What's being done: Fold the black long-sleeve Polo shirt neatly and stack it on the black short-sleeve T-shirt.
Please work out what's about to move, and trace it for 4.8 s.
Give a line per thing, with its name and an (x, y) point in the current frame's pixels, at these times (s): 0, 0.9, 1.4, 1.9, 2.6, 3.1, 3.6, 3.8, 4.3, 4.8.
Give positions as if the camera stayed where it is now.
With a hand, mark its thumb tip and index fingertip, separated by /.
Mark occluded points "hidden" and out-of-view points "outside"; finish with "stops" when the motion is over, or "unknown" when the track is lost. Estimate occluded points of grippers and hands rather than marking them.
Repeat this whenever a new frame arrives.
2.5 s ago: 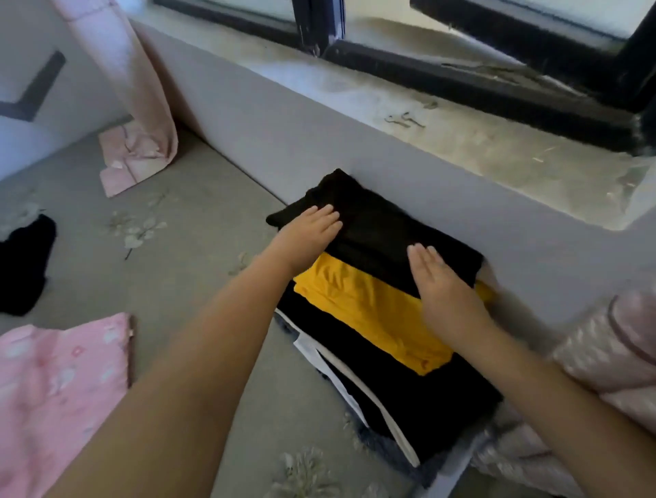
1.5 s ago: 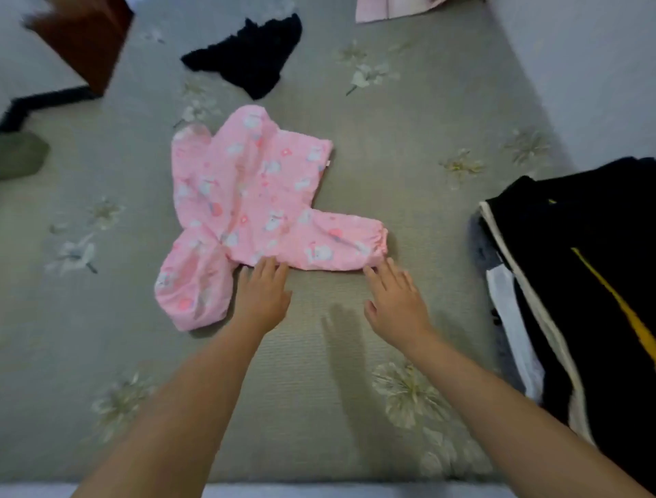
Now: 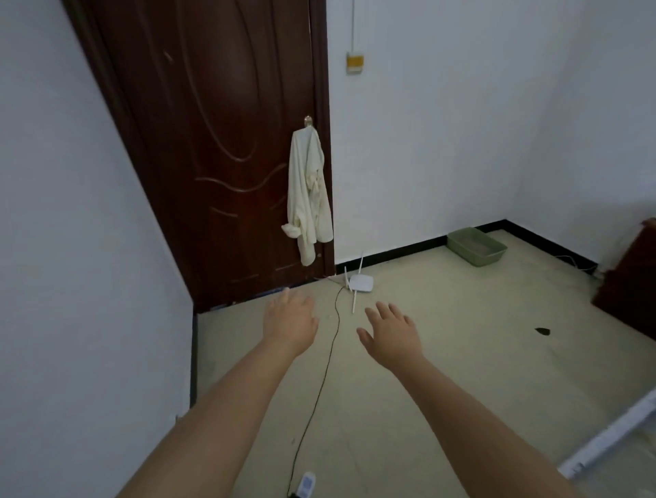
left hand: (314, 313)/(308, 297) (444, 218)/(442, 216) (598, 236)/(600, 238) outside outside outside outside outside outside outside
right hand: (358, 326)/(366, 306) (489, 238)/(498, 239) (653, 278)/outside outside outside outside outside outside outside outside

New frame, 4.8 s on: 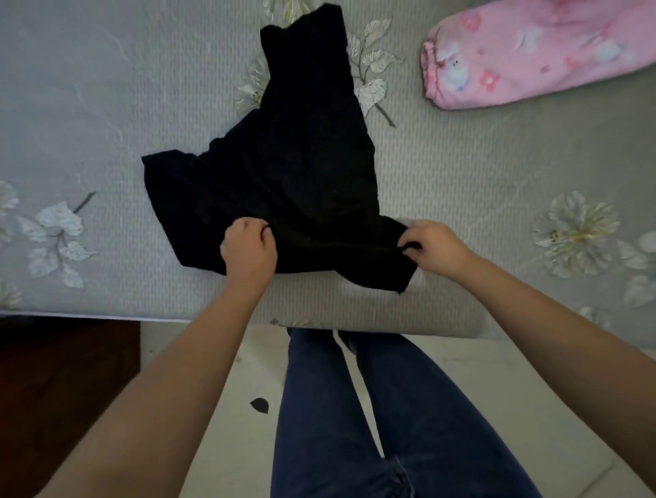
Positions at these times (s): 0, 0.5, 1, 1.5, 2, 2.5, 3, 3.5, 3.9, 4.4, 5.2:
black long-sleeve polo shirt: (292, 185) (192, 37) (253, 119) (332, 197) (335, 159) (334, 167) (320, 160) (330, 148) (325, 153) outside hidden
left hand: (260, 225)/(259, 223) (139, 123)/(86, 87) (239, 175)/(234, 155) (314, 154)/(329, 143) (264, 86)/(266, 90) (309, 120)/(299, 118) (242, 124)/(242, 98) (300, 73)/(305, 79) (287, 75)/(292, 85) outside unknown
right hand: (401, 252)/(395, 244) (301, 15)/outside (334, 176)/(334, 153) (414, 205)/(417, 202) (443, 117)/(440, 105) (367, 137)/(377, 123) (417, 176)/(377, 145) (436, 50)/(429, 58) (415, 124)/(412, 120) outside unknown

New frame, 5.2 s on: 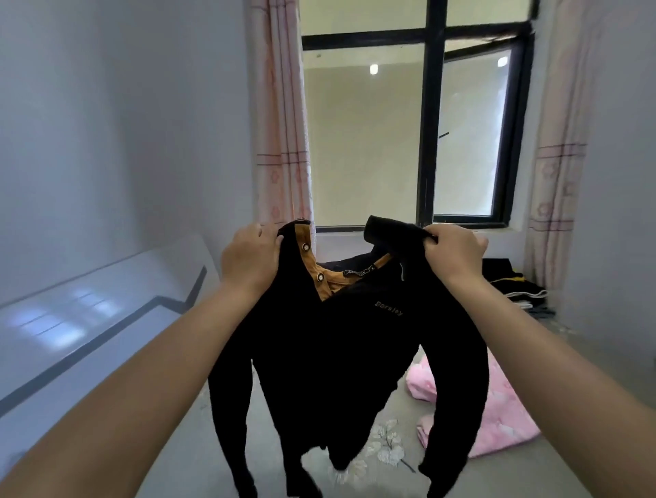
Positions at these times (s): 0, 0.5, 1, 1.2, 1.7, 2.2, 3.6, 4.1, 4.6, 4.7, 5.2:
black long-sleeve polo shirt: (338, 365) outside outside (280, 490) (282, 489) outside (265, 476) (257, 448) (286, 497) stops
left hand: (276, 230)/(269, 230) (207, 304)/(198, 302) (241, 393)/(237, 393) (249, 391)/(244, 396) (265, 431)/(259, 417) outside outside/(104, 497) (259, 401)/(261, 393) (242, 477)/(239, 459) (242, 471)/(242, 466) (226, 472)/(230, 476)
right hand: (435, 234)/(422, 240) (388, 303)/(381, 302) (343, 397)/(342, 400) (341, 389)/(339, 392) (313, 432)/(317, 418) outside/(291, 493) outside (305, 459)/(300, 462) (309, 474)/(320, 448) (303, 468)/(311, 440) (348, 473)/(345, 479)

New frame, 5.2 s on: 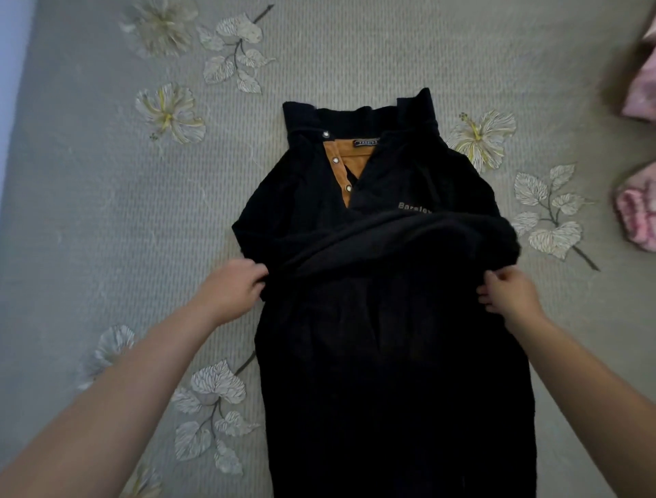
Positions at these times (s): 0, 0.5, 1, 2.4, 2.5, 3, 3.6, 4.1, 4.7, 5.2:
black long-sleeve polo shirt: (384, 323) (380, 312) (350, 287) (339, 286) (344, 284) (352, 320) (332, 307) (340, 295) (345, 277) (344, 282)
left hand: (259, 278)/(266, 277) (259, 234)/(267, 245) (202, 178)/(212, 159) (405, 365)/(401, 321) (407, 363)/(402, 320) (340, 266)/(326, 218) (232, 274)/(208, 239) (229, 232)/(229, 215) (216, 201)/(216, 195) (274, 248)/(274, 234)
right hand: (486, 275)/(478, 284) (464, 245)/(453, 224) (434, 233)/(415, 196) (557, 384)/(588, 368) (552, 403)/(563, 385) (550, 163)/(539, 153) (345, 258)/(349, 231) (447, 232)/(445, 217) (467, 166)/(472, 179) (439, 246)/(433, 229)

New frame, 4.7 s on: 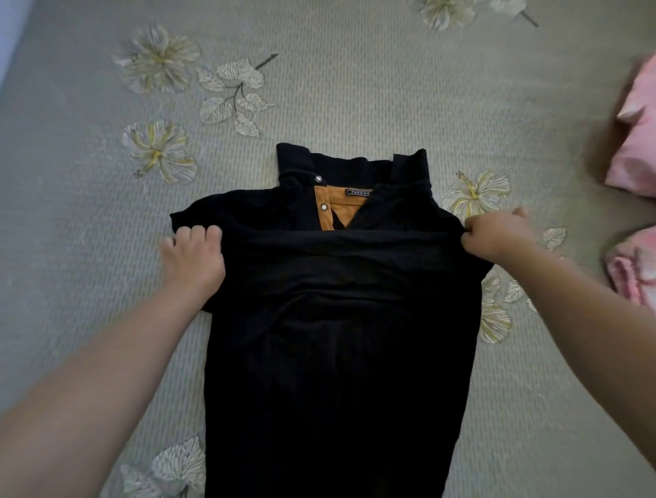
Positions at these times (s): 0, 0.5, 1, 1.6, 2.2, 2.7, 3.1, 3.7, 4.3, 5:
black long-sleeve polo shirt: (338, 334) (338, 341) (336, 344) (345, 386) (330, 432) (329, 444) (336, 431) (337, 437) (323, 475) (335, 352)
left hand: (202, 249)/(203, 241) (263, 301)/(264, 286) (256, 321)/(261, 291) outside outside outside outside outside outside (210, 260)/(211, 222)
right hand: (467, 227)/(472, 239) (440, 306)/(433, 288) (428, 324)/(420, 293) outside outside outside outside outside outside (458, 266)/(458, 235)

